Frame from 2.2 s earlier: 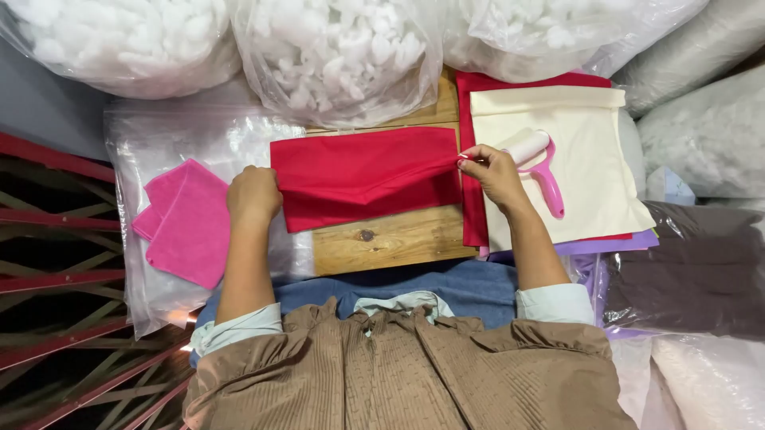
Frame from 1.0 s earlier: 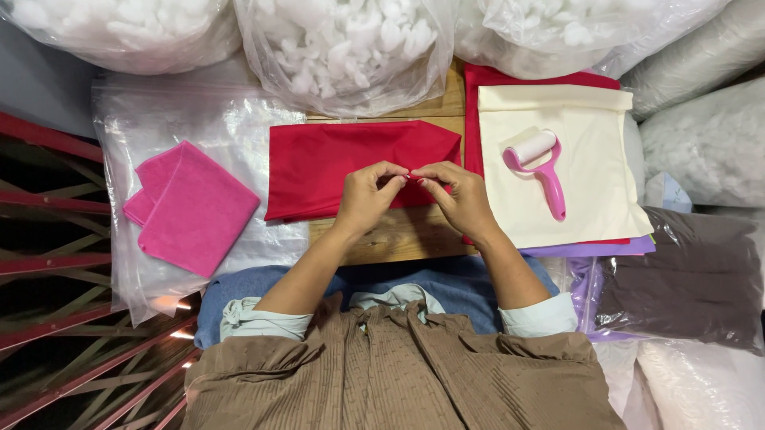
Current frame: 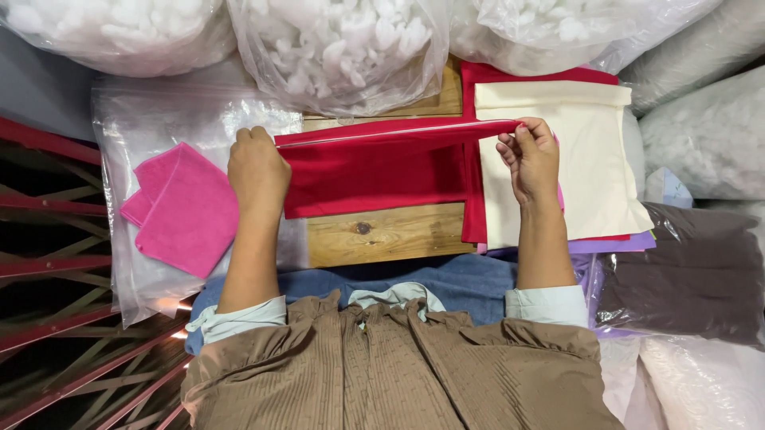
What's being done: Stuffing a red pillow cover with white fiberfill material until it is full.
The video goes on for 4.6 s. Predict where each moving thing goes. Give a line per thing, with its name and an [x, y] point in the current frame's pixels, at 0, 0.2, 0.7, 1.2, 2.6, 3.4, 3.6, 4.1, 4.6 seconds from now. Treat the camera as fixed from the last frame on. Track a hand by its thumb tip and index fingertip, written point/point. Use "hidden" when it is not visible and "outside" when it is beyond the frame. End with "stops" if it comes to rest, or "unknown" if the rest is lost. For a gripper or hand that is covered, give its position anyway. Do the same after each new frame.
red pillow cover: [380, 165] [379, 163] [380, 164] [383, 166] [396, 163] [377, 156] [400, 162] [400, 151] [390, 152]
left hand: [265, 154]/[262, 148] [263, 145]/[262, 147] [293, 147]/[286, 139] [312, 145]/[307, 151] [276, 147]/[274, 138] [263, 118]/[280, 120] [275, 118]/[291, 120] [306, 145]/[297, 137] [299, 138]/[302, 138]
right hand: [521, 126]/[517, 123] [524, 126]/[520, 125] [495, 131]/[499, 121] [470, 154]/[489, 146] [505, 136]/[509, 136] [504, 143]/[490, 135] [535, 137]/[519, 132] [474, 156]/[505, 111] [479, 140]/[479, 132]

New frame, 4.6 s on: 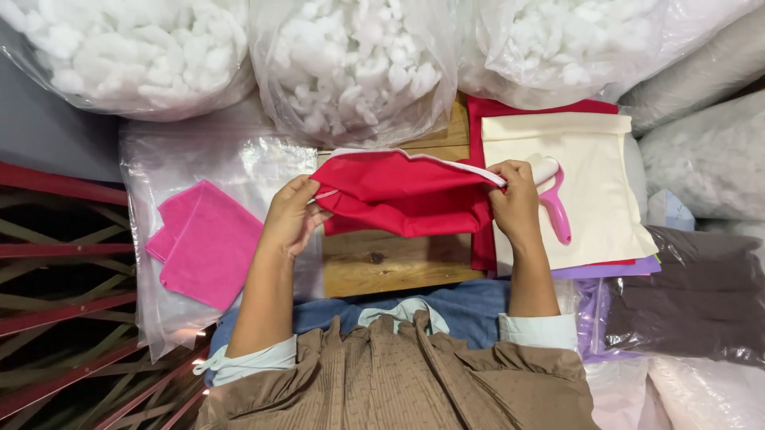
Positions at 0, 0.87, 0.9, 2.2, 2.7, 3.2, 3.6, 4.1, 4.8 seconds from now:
red pillow cover: [404, 193] [389, 187] [390, 190] [408, 177] [404, 180] [381, 188] [400, 187] [398, 181] [403, 167]
left hand: [318, 183]/[321, 183] [269, 168]/[268, 167] [273, 174]/[269, 172] [312, 194]/[304, 180] [319, 186]/[326, 184] [287, 164]/[303, 162] [291, 171]/[306, 169] [316, 196]/[300, 175] [297, 164]/[296, 162]
right hand: [488, 181]/[487, 174] [505, 182]/[523, 174] [509, 181]/[530, 175] [507, 164]/[506, 156] [496, 171]/[491, 164] [479, 163]/[474, 170] [521, 157]/[496, 156] [473, 188]/[492, 154] [524, 175]/[513, 162]

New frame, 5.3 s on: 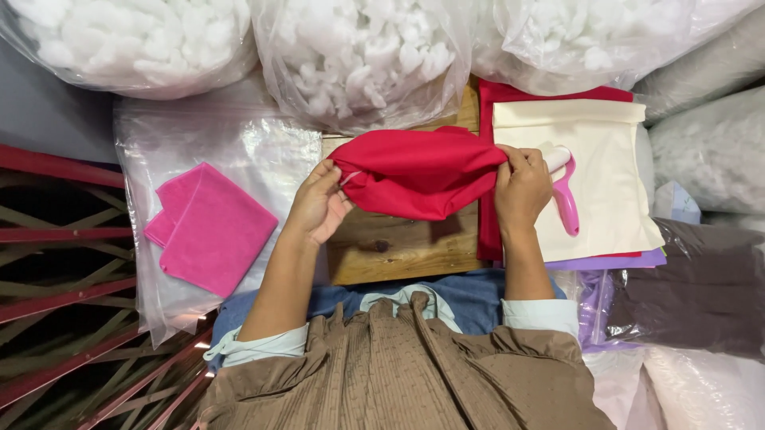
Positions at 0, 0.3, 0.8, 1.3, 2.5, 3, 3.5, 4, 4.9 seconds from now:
red pillow cover: [416, 171] [397, 179] [407, 190] [408, 178] [405, 177] [415, 185] [397, 183] [413, 183] [400, 197]
left hand: [340, 169]/[339, 169] [317, 158]/[321, 162] [321, 199]/[305, 179] [327, 178]/[333, 169] [315, 190]/[309, 153] [316, 188]/[333, 165] [313, 203]/[315, 170] [325, 193]/[323, 180] [325, 221]/[324, 185]
right hand: [507, 156]/[500, 149] [498, 161]/[494, 157] [502, 164]/[492, 152] [487, 175]/[495, 154] [487, 191]/[507, 160] [505, 190]/[499, 164] [503, 182]/[501, 162] [498, 189]/[481, 168] [470, 192]/[459, 179]

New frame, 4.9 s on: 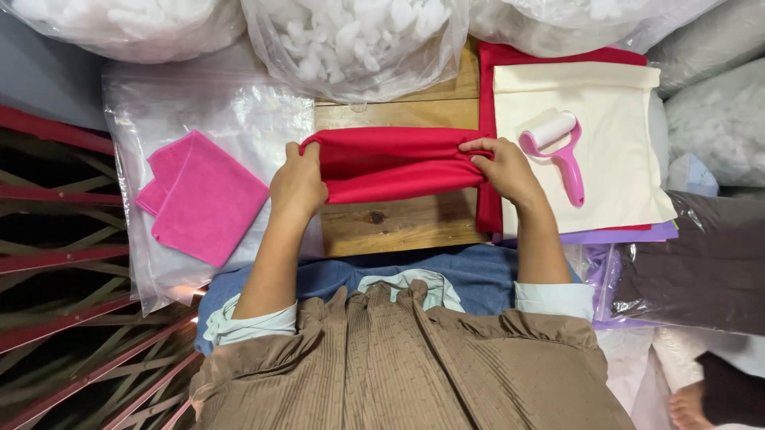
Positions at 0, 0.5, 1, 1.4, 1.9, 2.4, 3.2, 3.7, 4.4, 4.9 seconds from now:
red pillow cover: [394, 164] [399, 158] [404, 159] [402, 166] [400, 177] [401, 174] [396, 172] [400, 169] [402, 175] [402, 180]
left hand: [316, 188]/[316, 151] [348, 173]/[331, 156] [307, 127]/[315, 128] [324, 162]/[328, 133] [338, 190]/[347, 160] [376, 168]/[378, 165] [360, 167]/[360, 166] [399, 187]/[390, 173] [367, 197]/[361, 156] [388, 127]/[374, 101]
right hand: [468, 159]/[456, 146] [467, 177]/[472, 121] [496, 154]/[483, 131] [487, 159]/[476, 144] [466, 177]/[469, 136] [432, 166]/[434, 154] [425, 181]/[421, 150] [414, 168]/[406, 150] [424, 198]/[417, 138] [394, 127]/[392, 88]

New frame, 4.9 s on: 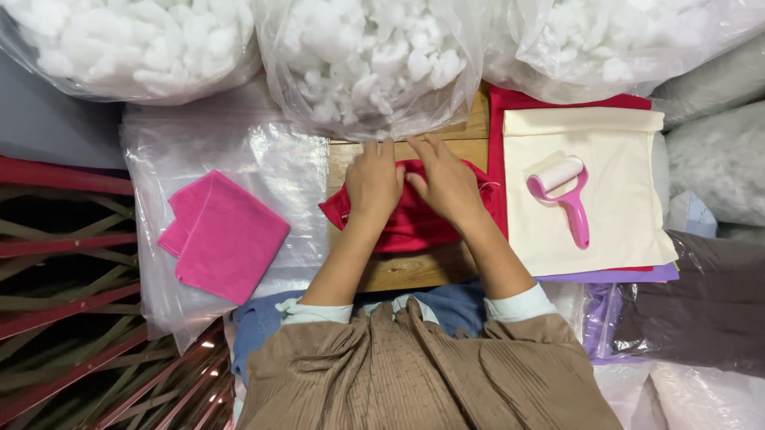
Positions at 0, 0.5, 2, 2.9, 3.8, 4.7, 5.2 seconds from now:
handful of white fiberfill: hidden [358, 41] [414, 203] [419, 199] [413, 201] [417, 206] [443, 199]
left hand: [401, 171]/[389, 146] [336, 54]/[337, 53] [393, 209]/[404, 204] [391, 192]/[388, 194] [382, 206]/[392, 202] [397, 206]/[398, 206] [366, 198]/[374, 194]
right hand: [410, 177]/[409, 138] [393, 69]/[386, 55] [426, 204]/[412, 181] [453, 201]/[450, 188] [440, 207]/[438, 190] [430, 207]/[423, 183] [468, 195]/[472, 181]

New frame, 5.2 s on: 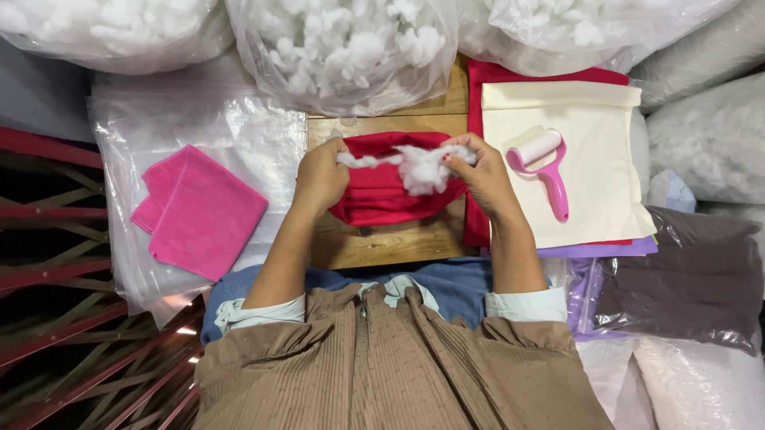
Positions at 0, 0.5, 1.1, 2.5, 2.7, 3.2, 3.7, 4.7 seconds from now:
handful of white fiberfill: [416, 166] [401, 174] [399, 172] [405, 165] stops
handful of white fiberfill: hidden hidden hidden [391, 185] [399, 182] [400, 181] [393, 184] [368, 182]
left hand: [338, 166]/[347, 162] [395, 190]/[397, 163] [384, 218]/[390, 193] [375, 187]/[376, 177] [374, 191]/[377, 170] [376, 178]/[374, 169] [380, 175]/[387, 172] [344, 67]/[344, 68]
right hand: [439, 158]/[443, 144] [404, 179]/[398, 153] [416, 203]/[403, 185] [409, 188]/[405, 170] [420, 180]/[417, 168] [427, 169]/[428, 163] [407, 185]/[407, 172] [360, 64]/[357, 56]

